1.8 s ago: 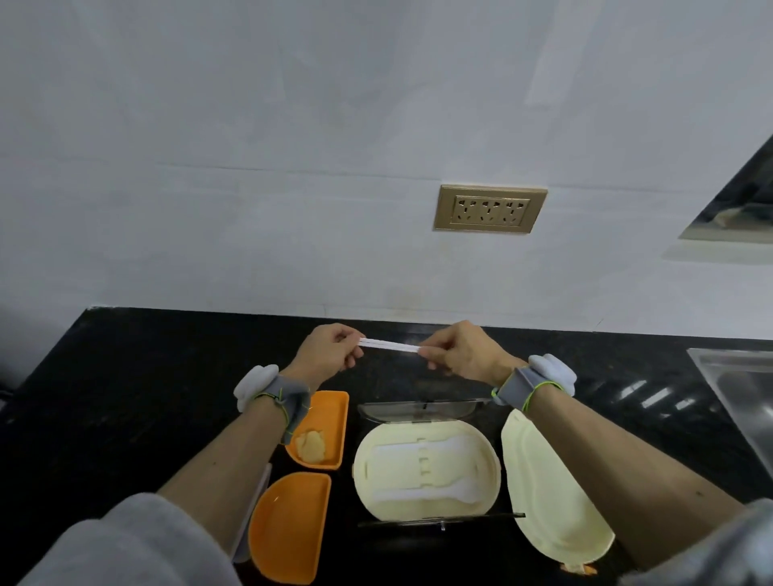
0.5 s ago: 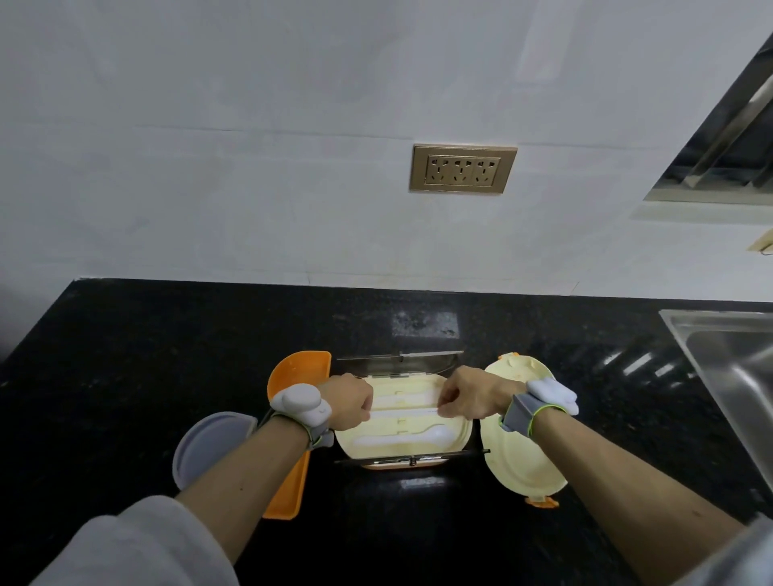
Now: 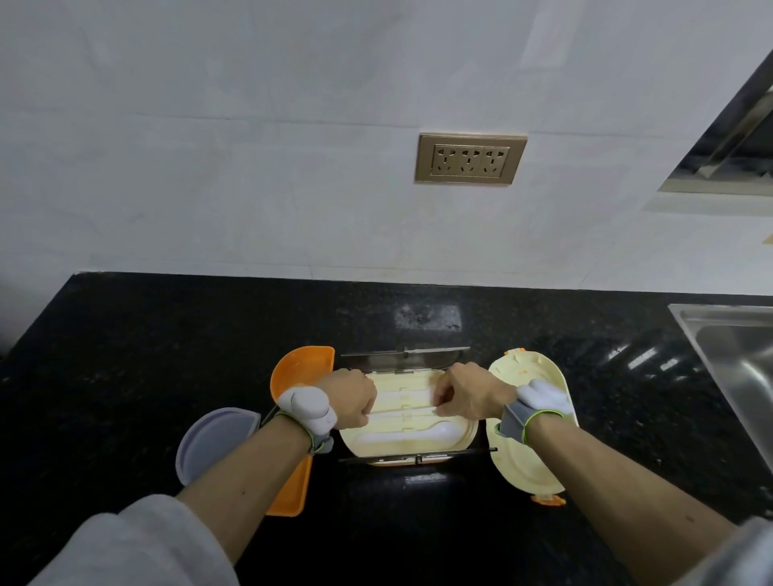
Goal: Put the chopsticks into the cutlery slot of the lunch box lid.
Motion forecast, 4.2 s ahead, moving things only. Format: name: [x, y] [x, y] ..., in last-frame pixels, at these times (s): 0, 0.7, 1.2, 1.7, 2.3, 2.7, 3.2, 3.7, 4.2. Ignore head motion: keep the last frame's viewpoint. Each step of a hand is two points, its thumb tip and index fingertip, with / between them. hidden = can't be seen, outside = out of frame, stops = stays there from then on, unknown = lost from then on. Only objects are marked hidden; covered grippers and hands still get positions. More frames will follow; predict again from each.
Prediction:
smoky transparent cutlery cover flap: [405, 359] [405, 359] [405, 359] [405, 359] [405, 359] [414, 364] [415, 390] [411, 395] [411, 395]
left hand: [369, 411]/[365, 407] [375, 405]/[369, 399] [379, 408]/[373, 405] [375, 407]/[373, 406] [397, 384]/[395, 384] [389, 357]/[390, 337] [385, 397]/[385, 394] [423, 410]/[408, 406] [404, 428]/[405, 430]
right hand: [437, 409]/[435, 405] [432, 410]/[434, 404] [425, 415]/[428, 410] [429, 412]/[429, 406] [440, 375]/[444, 380] [440, 367]/[436, 356] [442, 404]/[446, 394] [414, 417]/[424, 419] [421, 431]/[421, 427]

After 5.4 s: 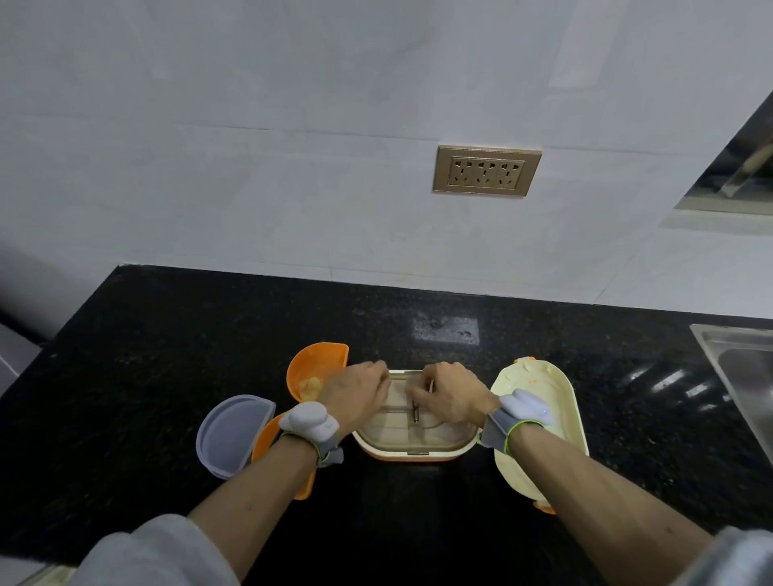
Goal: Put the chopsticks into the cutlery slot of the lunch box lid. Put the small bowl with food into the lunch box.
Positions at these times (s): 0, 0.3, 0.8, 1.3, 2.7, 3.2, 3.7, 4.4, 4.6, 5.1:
orange half-round bowl with food: [314, 371] [314, 371] [314, 371] [308, 368] [381, 408] stops
translucent half-round bowl lid: [233, 434] [233, 434] [233, 434] [233, 434] [233, 434] [233, 434] [233, 434] [240, 437] [234, 431] [241, 364]
left hand: [390, 372]/[388, 372] [327, 348]/[326, 346] [282, 369]/[277, 364] [292, 374]/[283, 386] [357, 405]/[349, 413] [331, 374]/[329, 395] [246, 394]/[236, 375] [209, 419]/[209, 404] [215, 415]/[211, 400] [219, 351]/[214, 336]
right hand: [408, 388]/[424, 397] [380, 370]/[389, 376] [355, 370]/[359, 376] [355, 367]/[353, 373] [407, 372]/[400, 363] [377, 347]/[384, 346] [283, 364]/[282, 359] [269, 393]/[269, 388] [265, 397]/[266, 389] [270, 340]/[271, 343]

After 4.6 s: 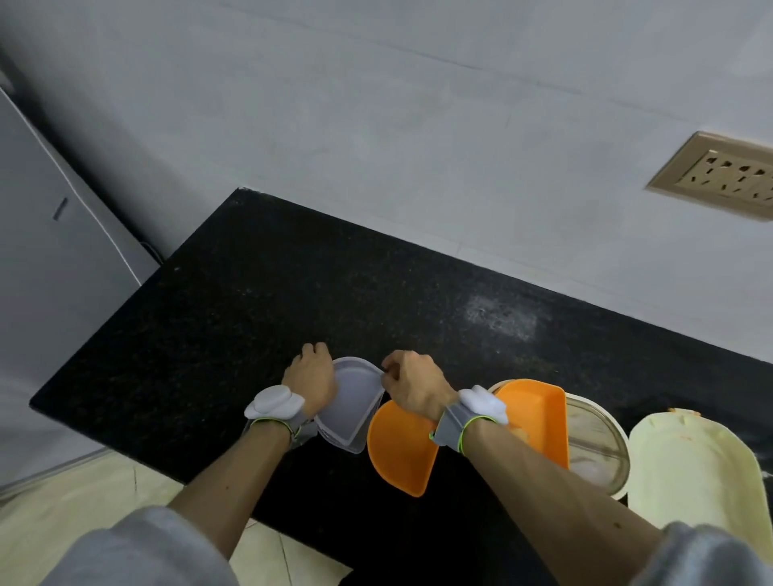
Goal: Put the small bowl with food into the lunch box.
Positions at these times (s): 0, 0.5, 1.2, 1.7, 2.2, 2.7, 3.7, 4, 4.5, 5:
orange half-round bowl with food: [534, 422] [534, 422] [534, 422] [533, 436] [529, 433] [552, 405] [549, 395] [554, 391] [547, 362] [551, 359]
translucent half-round bowl lid: [349, 399] [389, 340] [599, 409] [596, 461] [588, 457] [622, 428] [628, 421] [638, 418] [639, 389] [631, 382]
left hand: [327, 375]/[323, 356] [354, 315]/[350, 297] [515, 357]/[475, 381] [516, 386]/[485, 402] [507, 388]/[487, 402] [520, 365]/[499, 377] [536, 312]/[505, 347] [520, 308]/[495, 339] [510, 292]/[490, 330] [514, 297]/[493, 328]
right hand: [388, 374]/[384, 363] [412, 317]/[407, 320] [558, 341]/[545, 343] [559, 380]/[550, 381] [557, 384]/[561, 394] [584, 352]/[576, 370] [594, 331]/[559, 368] [601, 329]/[563, 365] [596, 328]/[553, 381] [595, 333]/[566, 359]

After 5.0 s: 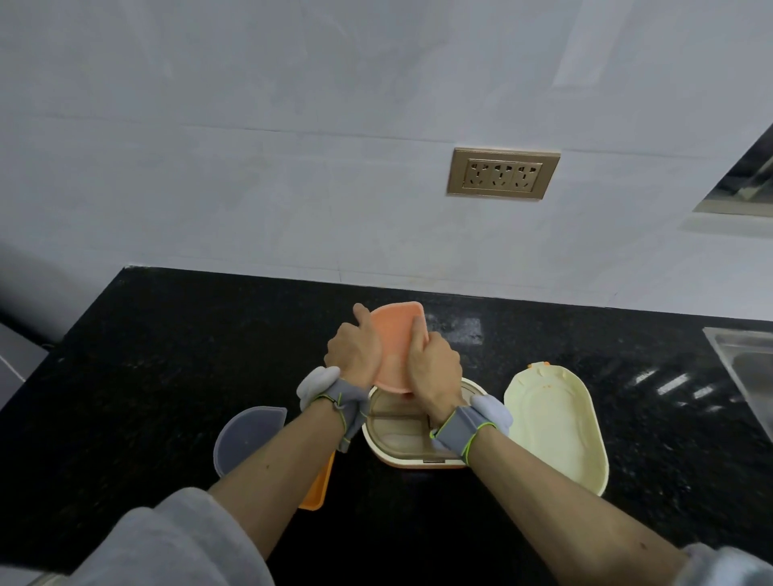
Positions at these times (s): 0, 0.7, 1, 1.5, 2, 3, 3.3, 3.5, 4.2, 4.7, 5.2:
orange half-round bowl with food: [395, 348] [403, 369] [401, 401] [401, 409] [399, 417] [399, 413] [400, 413] [400, 412] [391, 410] stops
empty orange half-round bowl: [314, 483] [314, 483] [314, 483] [314, 483] [314, 483] [314, 483] [314, 483] [314, 483] [314, 483] [314, 483] [299, 459]
translucent half-round bowl lid: [395, 346] [403, 365] [401, 396] [401, 406] [399, 413] [399, 409] [400, 409] [400, 408] [392, 406] stops
left hand: [356, 304]/[358, 336] [387, 326]/[378, 362] [379, 363]/[369, 375] [379, 373]/[370, 376] [376, 380]/[369, 381] [378, 382]/[373, 386] [381, 386]/[381, 383] [381, 386]/[377, 380] [312, 323]/[312, 331] [240, 416]/[234, 399] [228, 426]/[222, 408]
right hand: [420, 317]/[417, 345] [425, 324]/[421, 355] [425, 356]/[430, 380] [423, 366]/[429, 379] [418, 373]/[423, 375] [416, 378]/[429, 385] [422, 380]/[436, 385] [420, 382]/[433, 390] [341, 344]/[345, 341] [303, 400]/[305, 383] [323, 410]/[321, 409]

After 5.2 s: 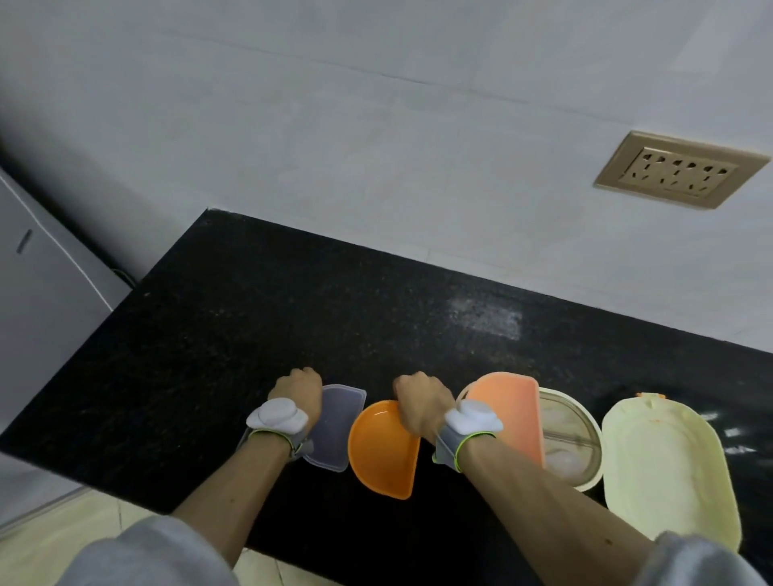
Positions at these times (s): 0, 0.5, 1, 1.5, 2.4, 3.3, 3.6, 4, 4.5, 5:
empty orange half-round bowl: [384, 448] [388, 435] [405, 431] stops
translucent half-round bowl lid: [331, 425] [337, 431] [343, 425] [334, 416] [337, 384] [404, 333] [412, 342] [407, 392] [413, 425] [406, 430]
left hand: [306, 394]/[298, 374] [358, 405]/[314, 368] [357, 419]/[316, 371] [317, 379]/[278, 378] [335, 384]/[310, 393] [366, 345]/[394, 333] [375, 320]/[375, 324] [374, 363]/[376, 362] [380, 399]/[372, 400] [378, 396]/[372, 402]
right hand: [410, 400]/[404, 397] [416, 389]/[411, 385] [409, 386]/[405, 365] [375, 388]/[378, 378] [361, 387]/[370, 376] [423, 325]/[419, 331] [432, 351]/[430, 341] [431, 354]/[427, 344] [441, 377]/[427, 370] [433, 377]/[426, 373]

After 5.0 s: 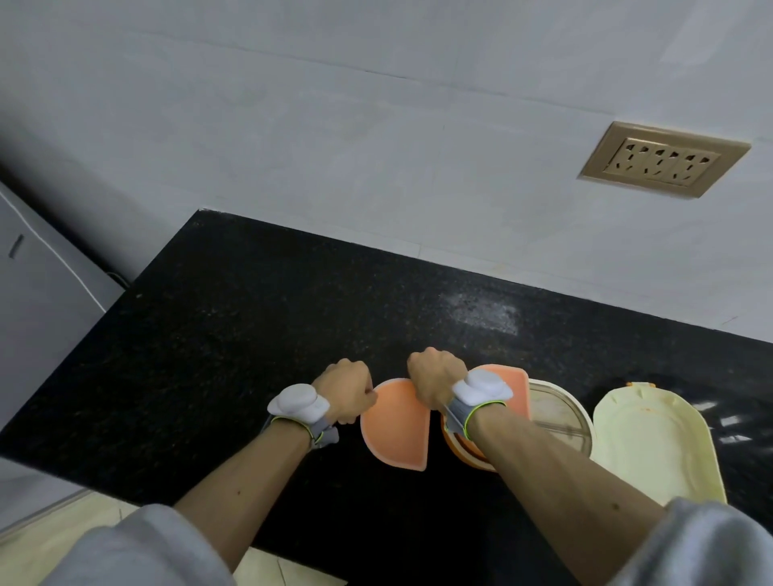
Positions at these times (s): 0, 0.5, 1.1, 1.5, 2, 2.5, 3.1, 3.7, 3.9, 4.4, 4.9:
empty orange half-round bowl: [395, 425] [391, 407] [430, 344] [500, 351] [516, 359] [519, 341] [545, 361] [601, 337] [606, 344] [573, 409] [563, 423]
translucent half-round bowl lid: [395, 423] [391, 405] [426, 342] [492, 347] [503, 354] [503, 335] [525, 353] [581, 328] [587, 334] [560, 401] [551, 414]
left hand: [371, 391]/[365, 397] [372, 372]/[366, 373] [407, 282]/[400, 313] [477, 279]/[465, 308] [486, 282]/[468, 325] [482, 275]/[466, 304] [543, 284]/[508, 330] [558, 319]/[536, 319] [571, 329]/[544, 329] [525, 468]/[530, 362] [525, 468]/[530, 360]
right hand: [425, 371]/[418, 368] [426, 358]/[416, 355] [446, 293]/[445, 303] [514, 283]/[503, 316] [531, 280]/[513, 322] [545, 296]/[523, 355] [560, 304]/[545, 365] [612, 314]/[606, 309] [616, 316]/[610, 331] [584, 365]/[571, 361] [574, 377]/[559, 373]

